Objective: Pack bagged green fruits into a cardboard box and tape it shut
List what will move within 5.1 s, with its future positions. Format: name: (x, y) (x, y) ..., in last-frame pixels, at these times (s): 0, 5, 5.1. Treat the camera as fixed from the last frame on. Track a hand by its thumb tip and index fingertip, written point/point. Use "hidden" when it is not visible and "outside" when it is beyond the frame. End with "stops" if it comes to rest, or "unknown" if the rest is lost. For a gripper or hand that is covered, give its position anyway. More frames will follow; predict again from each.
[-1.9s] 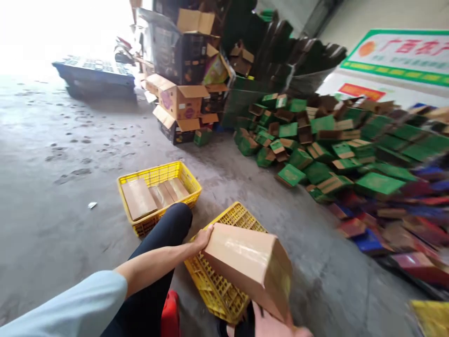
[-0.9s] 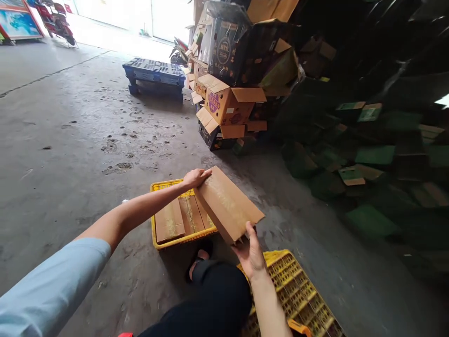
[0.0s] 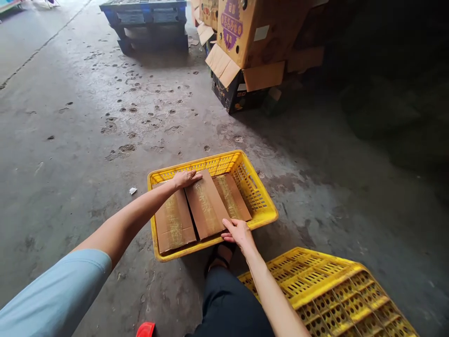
taped brown cardboard box: (207, 204) (197, 279) (197, 279)
left hand: (200, 176)/(195, 178) outside outside

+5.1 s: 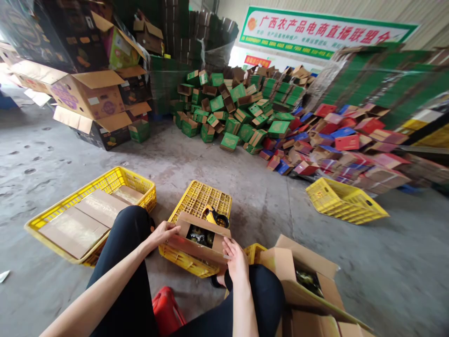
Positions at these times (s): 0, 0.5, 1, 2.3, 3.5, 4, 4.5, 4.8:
open cardboard box of fruit: (200, 240) (195, 243) (197, 240) (197, 238) (194, 243) (192, 242) (191, 237) (192, 237)
left hand: (185, 226)/(174, 236) (180, 242)/(187, 228) (185, 243)/(191, 208) (194, 226)/(195, 203) (194, 231)/(193, 206) (179, 215)/(186, 199) (169, 211)/(171, 195) (174, 217)/(182, 211)
right hand: (232, 240)/(230, 239) (218, 243)/(221, 231) (211, 240)/(223, 227) (206, 251)/(207, 239) (191, 271)/(199, 246) (189, 269)/(199, 248) (190, 266)/(200, 247) (190, 264)/(200, 248)

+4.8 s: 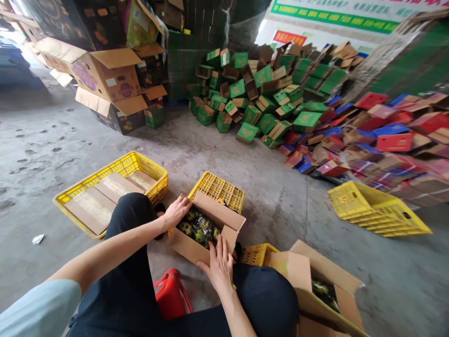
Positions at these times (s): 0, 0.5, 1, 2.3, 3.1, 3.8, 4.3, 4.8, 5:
clear bag of green fruit: hidden hidden hidden hidden (205, 236) (227, 228) (227, 234) (219, 235) (216, 235)
left hand: (186, 209)/(194, 203) (195, 216)/(199, 204) (193, 215)/(198, 203) (197, 233)/(207, 225) (201, 201)/(199, 204) (207, 205)/(206, 211) (205, 223)/(209, 221) (198, 224)/(208, 221) (198, 228)/(206, 222)
right hand: (199, 257)/(210, 242) (200, 259)/(211, 242) (236, 255)/(235, 244) (214, 241)/(216, 229) (207, 241)/(210, 233) (236, 226)/(235, 234) (234, 232)/(233, 237) (208, 232)/(210, 220) (222, 229)/(217, 224)

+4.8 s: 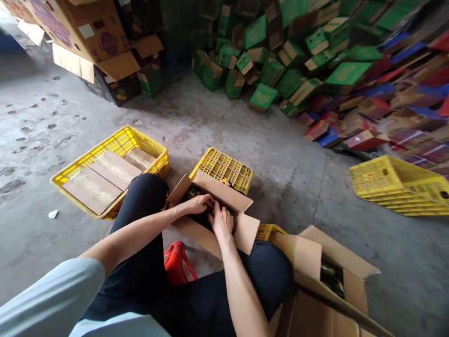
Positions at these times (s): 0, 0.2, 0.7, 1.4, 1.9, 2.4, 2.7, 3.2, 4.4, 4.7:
clear bag of green fruit: (225, 219) (222, 219) (222, 219) (223, 219) (230, 209) hidden hidden hidden hidden hidden
clear bag of green fruit: hidden hidden hidden hidden (201, 199) (210, 200) (217, 205) (219, 216) (221, 212) (220, 212)
left hand: (203, 206)/(213, 203) (203, 210)/(211, 204) (205, 210)/(206, 212) (200, 198)/(202, 201) (204, 187)/(206, 186) (207, 184)/(205, 183) (213, 195)/(211, 192) (196, 215)/(199, 211) (199, 208)/(199, 193) (202, 210)/(200, 191)
right hand: (214, 215)/(215, 202) (229, 213)/(223, 208) (212, 217)/(211, 214) (232, 213)/(230, 217) (212, 215)/(209, 204) (219, 211)/(216, 209) (227, 209)/(227, 208) (225, 210)/(221, 209) (223, 209)/(223, 198) (220, 213)/(219, 201)

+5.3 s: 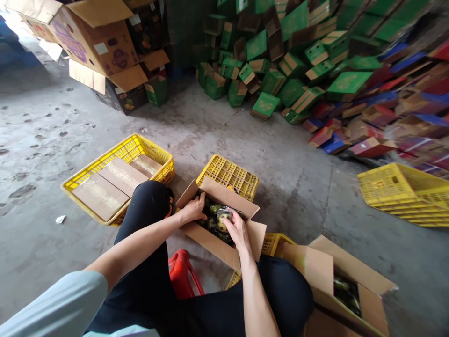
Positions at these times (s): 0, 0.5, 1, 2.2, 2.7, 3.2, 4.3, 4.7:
clear bag of green fruit: (224, 219) (224, 219) (225, 218) (221, 221) (223, 223) (222, 224) (224, 215) (228, 206)
left hand: (204, 219)/(205, 196) (201, 209)/(205, 206) (201, 204)/(202, 202) (202, 206)/(207, 204) (206, 218)/(212, 214) (215, 226)/(222, 219) (221, 209)/(223, 205) (222, 200)/(221, 201)
right hand: (223, 217)/(224, 208) (225, 217)/(226, 208) (225, 215)/(228, 207) (218, 221)/(216, 214) (226, 234)/(223, 226) (222, 227)/(222, 214) (225, 215)/(225, 208) (235, 211)/(237, 201)

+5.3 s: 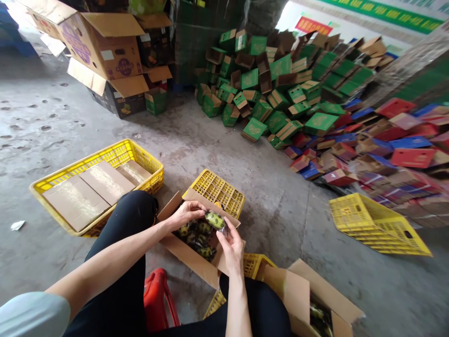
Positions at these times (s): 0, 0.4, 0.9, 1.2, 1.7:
left hand: (207, 213)/(205, 212) (209, 220)/(214, 211) (208, 211)/(206, 220) stops
right hand: (218, 230)/(224, 216) (222, 227)/(219, 221) (224, 226)/(217, 231) (223, 227)/(218, 235) (227, 227)/(221, 229)

